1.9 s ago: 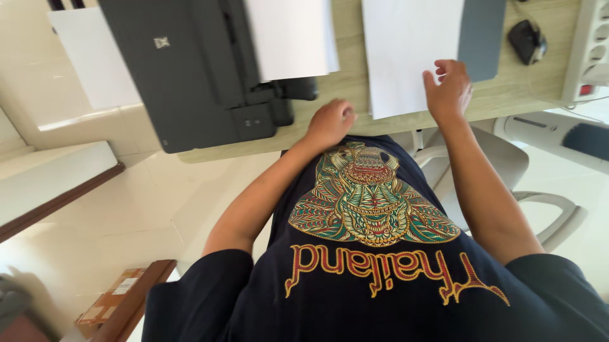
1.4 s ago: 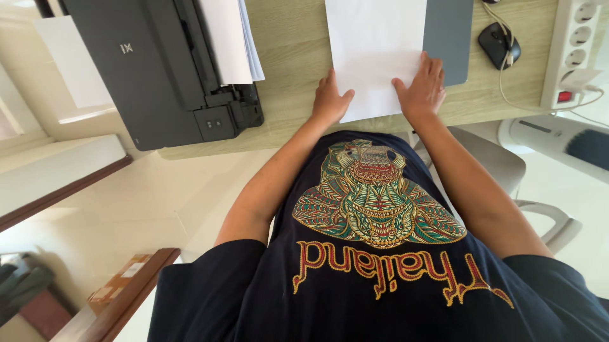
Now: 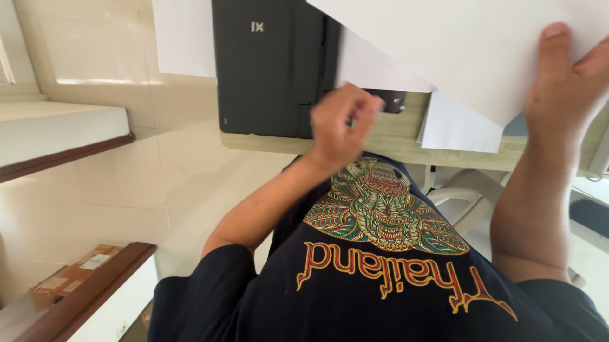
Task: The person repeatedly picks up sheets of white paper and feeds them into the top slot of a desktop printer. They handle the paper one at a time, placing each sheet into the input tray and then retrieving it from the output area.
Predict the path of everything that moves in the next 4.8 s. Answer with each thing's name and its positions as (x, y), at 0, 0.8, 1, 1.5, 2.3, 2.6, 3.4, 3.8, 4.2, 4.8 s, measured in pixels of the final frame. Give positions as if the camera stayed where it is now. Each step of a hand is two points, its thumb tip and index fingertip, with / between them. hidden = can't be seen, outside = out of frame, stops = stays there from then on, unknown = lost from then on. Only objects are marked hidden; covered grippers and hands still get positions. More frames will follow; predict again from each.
white paper sheet: (466, 48) (398, 36) (394, 43) (388, 40) (299, 30) (299, 30) (299, 30) (299, 30) (299, 30) hidden
white paper sheet: (459, 129) (459, 129) (459, 129) (459, 129) (459, 129) (402, 79) (399, 81) (416, 78) (426, 74) (344, 49)
left hand: (374, 100)/(371, 106) (343, 72)/(346, 31) (343, 70)/(345, 30) (349, 73)/(350, 30) (364, 115)/(355, 101) (378, 106)/(360, 86) (374, 93)/(368, 102) (412, 72)/(408, 80) (417, 72)/(418, 80) (266, 91)/(260, 99)
right hand: (551, 37)/(559, 18) (456, 13)/(467, 13) (449, 19)/(467, 21) (399, 27)/outside (424, 96)/(449, 79) (420, 99)/(445, 79) (413, 98)/(438, 78) (458, 98)/(452, 103) (471, 87)/(427, 74) (383, 27)/(390, 27)

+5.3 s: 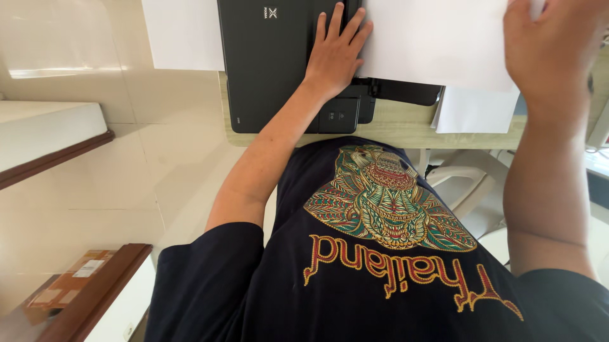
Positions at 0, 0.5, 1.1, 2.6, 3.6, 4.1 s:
white paper sheet: (442, 40) (424, 36) (445, 43) (407, 41) stops
white paper sheet: (476, 111) (476, 111) (476, 111) (476, 111) (532, 83) (532, 84)
left hand: (359, 61)/(369, 22) (361, 65)/(368, 23) (366, 62)/(368, 43) (468, 109)/(443, 91) (478, 95)/(473, 99) (478, 96)/(472, 99)
right hand: (530, 10)/(541, 35) (463, 29)/outside (508, 19)/(511, 13) (514, 101)/(537, 89) (494, 110)/(493, 107) (496, 109)/(494, 106)

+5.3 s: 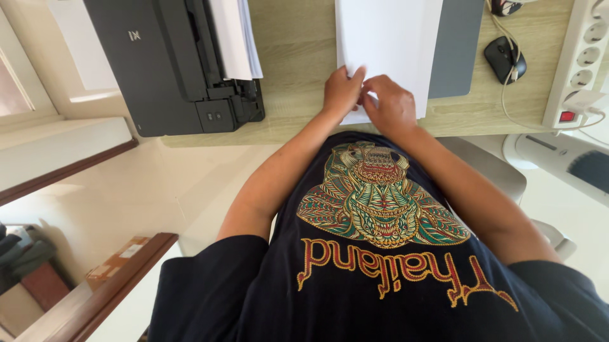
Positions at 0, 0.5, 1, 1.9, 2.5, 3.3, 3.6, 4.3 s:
white paper sheet: (390, 55) (394, 28) (234, 33) (241, 40) (230, 37) (224, 37) (219, 33) (219, 33)
left hand: (359, 67)/(354, 72) (326, 47)/(346, 49) (166, 104)/(174, 105) (220, 69)/(205, 28) (219, 64)/(204, 21) (217, 63)/(197, 18) (213, 91)/(205, 100) (349, 101)/(347, 68)
right hand: (365, 94)/(367, 86) (398, 88)/(387, 64) (258, 39)/(250, 9) (229, 23)/(258, 36) (227, 28)/(237, 13) (216, 22)/outside (278, 25)/(288, 17) (403, 67)/(433, 41)

